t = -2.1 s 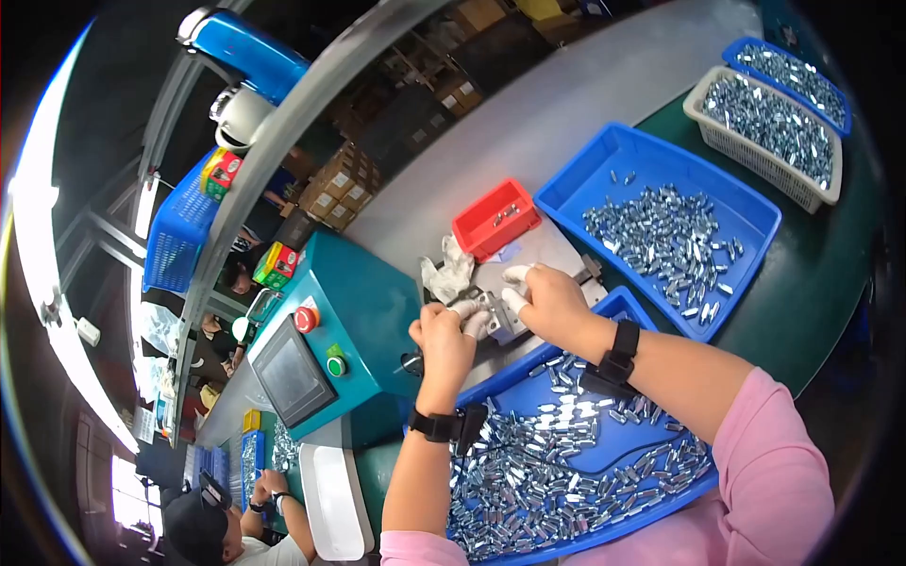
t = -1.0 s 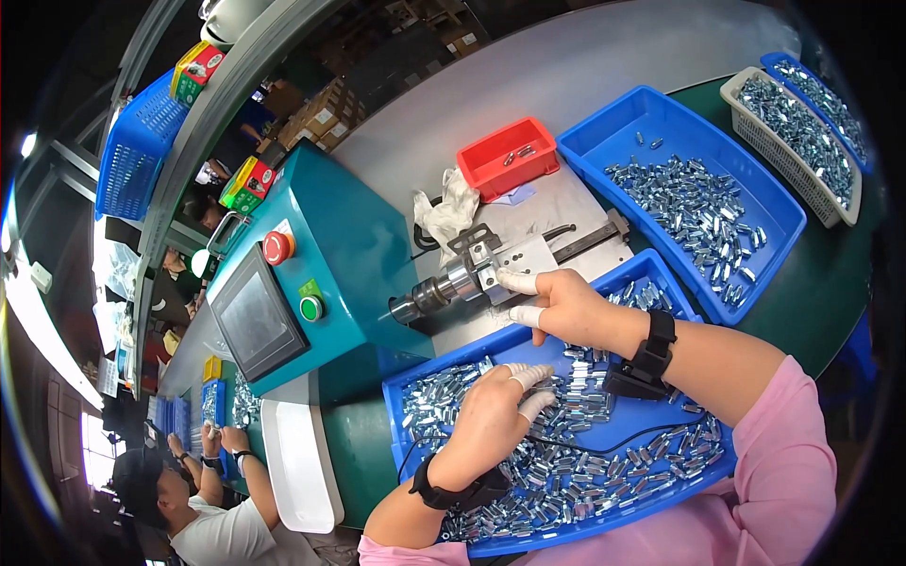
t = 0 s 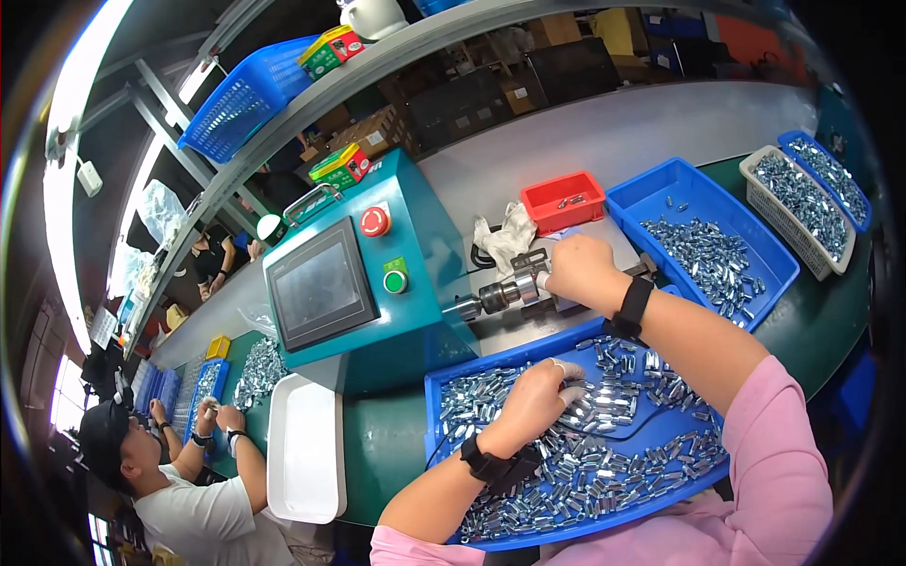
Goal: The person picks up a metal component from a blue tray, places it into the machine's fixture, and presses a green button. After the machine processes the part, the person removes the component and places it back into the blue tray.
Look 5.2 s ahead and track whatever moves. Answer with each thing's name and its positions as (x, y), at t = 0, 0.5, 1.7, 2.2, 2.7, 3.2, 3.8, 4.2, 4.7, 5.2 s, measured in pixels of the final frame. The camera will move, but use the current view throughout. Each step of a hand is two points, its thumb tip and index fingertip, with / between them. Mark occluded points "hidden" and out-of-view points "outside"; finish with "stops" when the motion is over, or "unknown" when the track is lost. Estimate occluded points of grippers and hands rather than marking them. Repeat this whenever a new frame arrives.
sliding metal fixture block: (546, 282) (578, 283) (572, 277) (566, 285) (563, 285) (555, 286) (578, 283) (565, 291) (563, 288) (566, 282)
small silver metal component: hidden hidden hidden hidden (566, 394) (547, 372) (537, 347) (539, 313) (541, 270) hidden
left hand: (580, 391)/(580, 373) (570, 374)/(569, 360) (583, 363)/(570, 358) (575, 400)/(564, 393) (578, 403)/(571, 392) (564, 377)/(555, 364) (553, 353)/(545, 344) (545, 297)/(544, 281) (533, 280)/(529, 270) (578, 399)/(574, 385)
right hand: (538, 275)/(564, 269) (649, 236)/(669, 231) (557, 287)/(563, 299) (555, 320)/(542, 301) (555, 319)/(543, 300) (552, 283)/(562, 283) (667, 231)/(681, 230) (566, 257)/(573, 256) (566, 270)/(569, 269) (550, 306)/(548, 300)

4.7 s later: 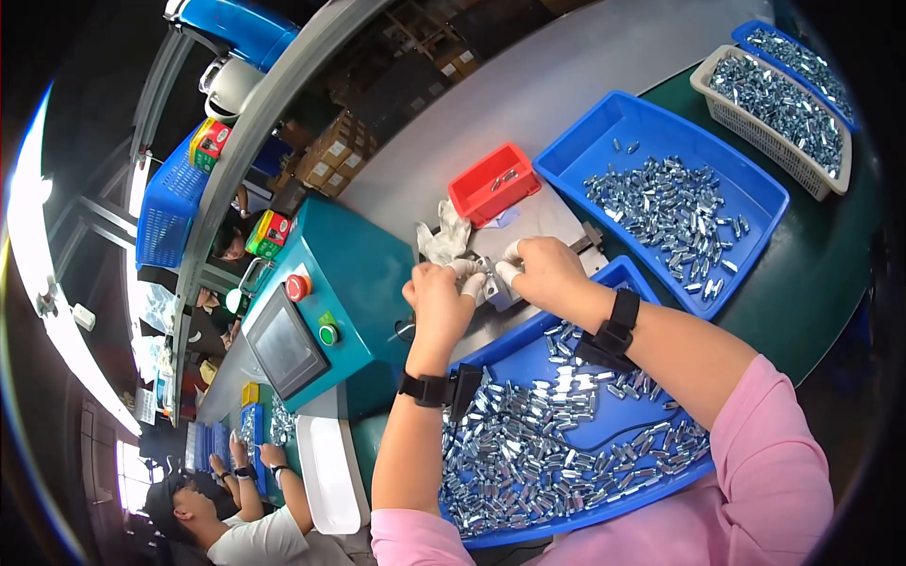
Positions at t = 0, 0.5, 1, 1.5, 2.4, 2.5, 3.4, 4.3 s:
sliding metal fixture block: (504, 287) (504, 282) (506, 283) (503, 280) (521, 276) (521, 276) (507, 285) (507, 284)
left hand: (475, 284)/(469, 275) (546, 395)/(541, 381) (549, 393)/(542, 383) (537, 378)/(529, 368) (532, 350)/(525, 340) (529, 352)/(524, 342) (480, 291)/(471, 276) (532, 383)/(527, 374)
right hand: (502, 269)/(511, 262) (490, 312)/(493, 303) (498, 324)/(490, 304) (501, 311)/(490, 291) (622, 166)/(637, 149) (635, 174)/(647, 154) (506, 255)/(509, 238) (502, 319)/(494, 305)

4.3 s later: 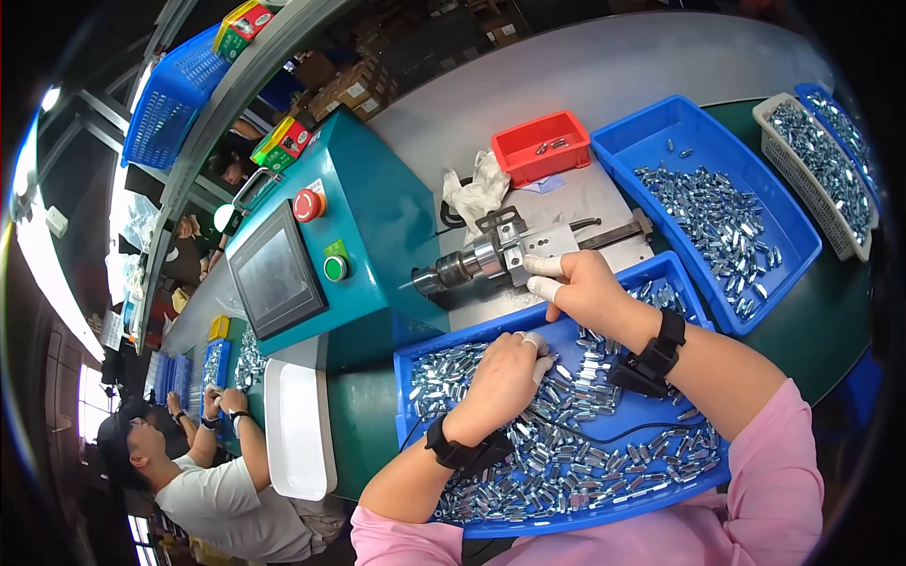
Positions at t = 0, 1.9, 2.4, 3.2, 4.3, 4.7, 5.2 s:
left hand: (546, 362)/(540, 351) (540, 334)/(538, 320) (516, 245)/(514, 233) (535, 357)/(520, 348) (533, 352)/(537, 340) (547, 340)/(549, 327) (550, 335)/(551, 322)
right hand: (532, 285)/(523, 268) (562, 206)/(576, 195) (555, 215)/(556, 201) (542, 246)/(548, 251) (535, 271)/(526, 261) (548, 243)/(559, 240) (611, 169)/(636, 159)

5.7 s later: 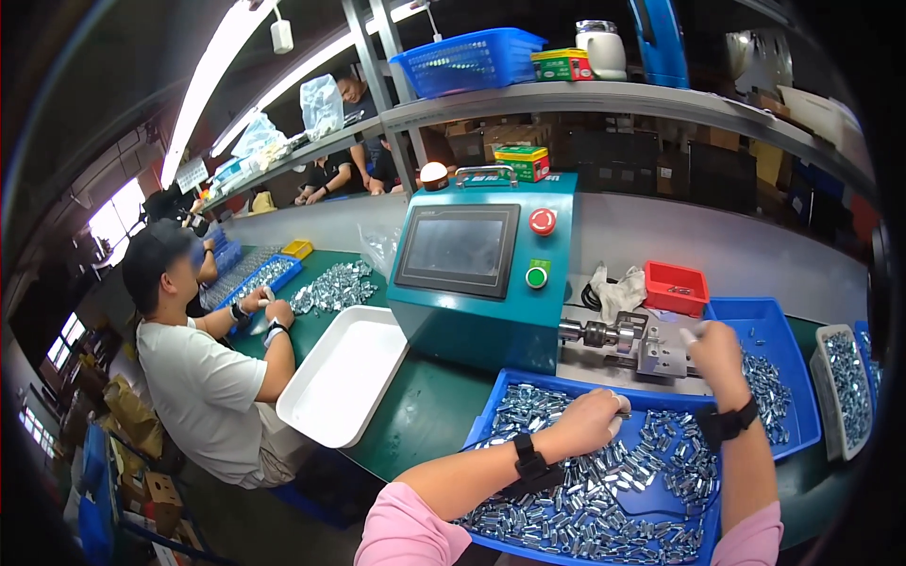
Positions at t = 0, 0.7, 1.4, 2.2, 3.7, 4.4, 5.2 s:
small silver metal component: hidden hidden hidden (623, 417) (601, 383) hidden hidden
left hand: (622, 420)/(630, 411) (635, 342)/(645, 335) (608, 444)/(612, 436) (624, 423)/(624, 413) (607, 389)/(612, 376) (634, 335)/(636, 326) (613, 438)/(620, 426)
right hand: (695, 337)/(704, 339) (677, 331)/(677, 327) (643, 360)/(641, 368) (642, 365)/(637, 366) (673, 334)/(679, 332) (669, 332)/(674, 321) (641, 366)/(634, 360)

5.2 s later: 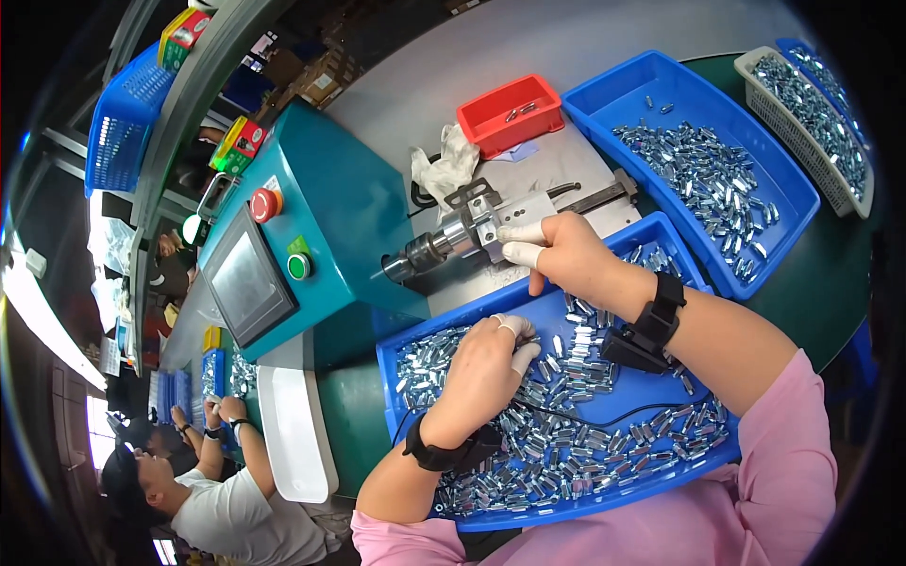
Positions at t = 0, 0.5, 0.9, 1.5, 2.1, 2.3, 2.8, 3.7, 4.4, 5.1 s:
small silver metal component: hidden hidden (515, 323) (521, 319) (515, 317) (499, 296) (491, 214) hidden hidden hidden
small silver metal component: hidden hidden hidden hidden hidden hidden hidden hidden (544, 347) (314, 280)
left hand: (534, 348)/(534, 329) (549, 350)/(541, 332) (530, 332)/(522, 313) (529, 325)/(531, 305) (522, 322)/(523, 305) (506, 300)/(507, 285) (479, 223)/(479, 206) (517, 257)/(509, 240) (554, 360)/(551, 337) (320, 280)/(303, 261)
right hand: (506, 253)/(498, 245) (510, 259)/(496, 241) (514, 233)/(507, 233) (520, 180)/(541, 170) (531, 159)/(547, 158) (518, 190)/(524, 179) (517, 191)/(520, 176) (513, 211)/(530, 218) (506, 247)/(508, 252) (509, 230)/(522, 242)

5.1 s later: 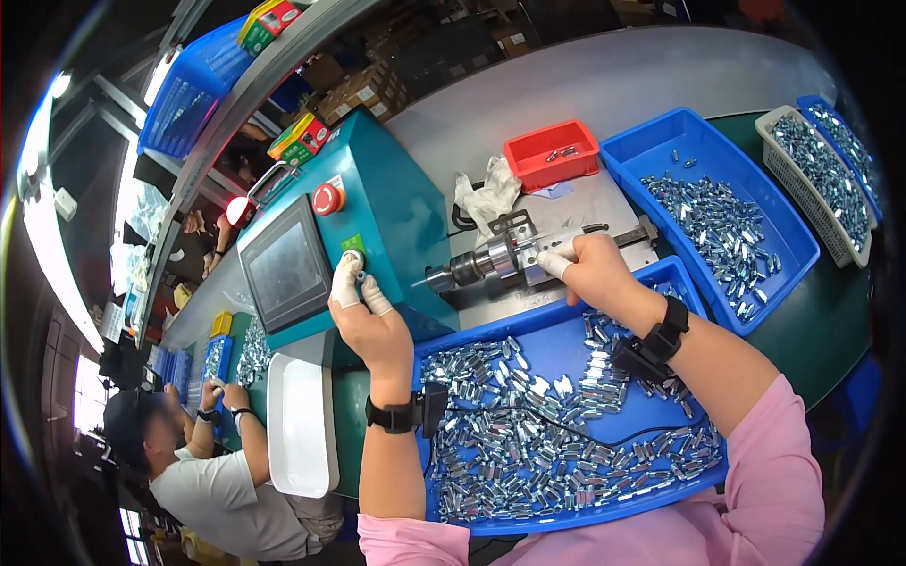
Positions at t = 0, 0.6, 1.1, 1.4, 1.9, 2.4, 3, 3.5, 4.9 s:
sliding metal fixture block: (551, 252) (570, 251) (559, 248) (557, 246) (558, 252) (563, 246) (555, 251) stops
small silver metal component: (361, 277) hidden hidden hidden (365, 279) (449, 302) (456, 307) (462, 305) (477, 302)
left hand: (367, 278)/(354, 257) (381, 279)/(369, 258) (384, 278)/(372, 256) (384, 280)/(373, 259) (372, 280)/(359, 259) (447, 309)/(439, 284) (459, 316)/(450, 286) (466, 313)/(455, 285) (487, 308)/(483, 290)
right hand: (543, 259)/(552, 272) (531, 222)/(566, 214) (540, 228)/(573, 219) (544, 239)/(573, 231) (554, 218)/(585, 230) (544, 261)/(545, 271) (542, 297)/(528, 269) (543, 292)/(528, 269) (559, 211)/(569, 205)

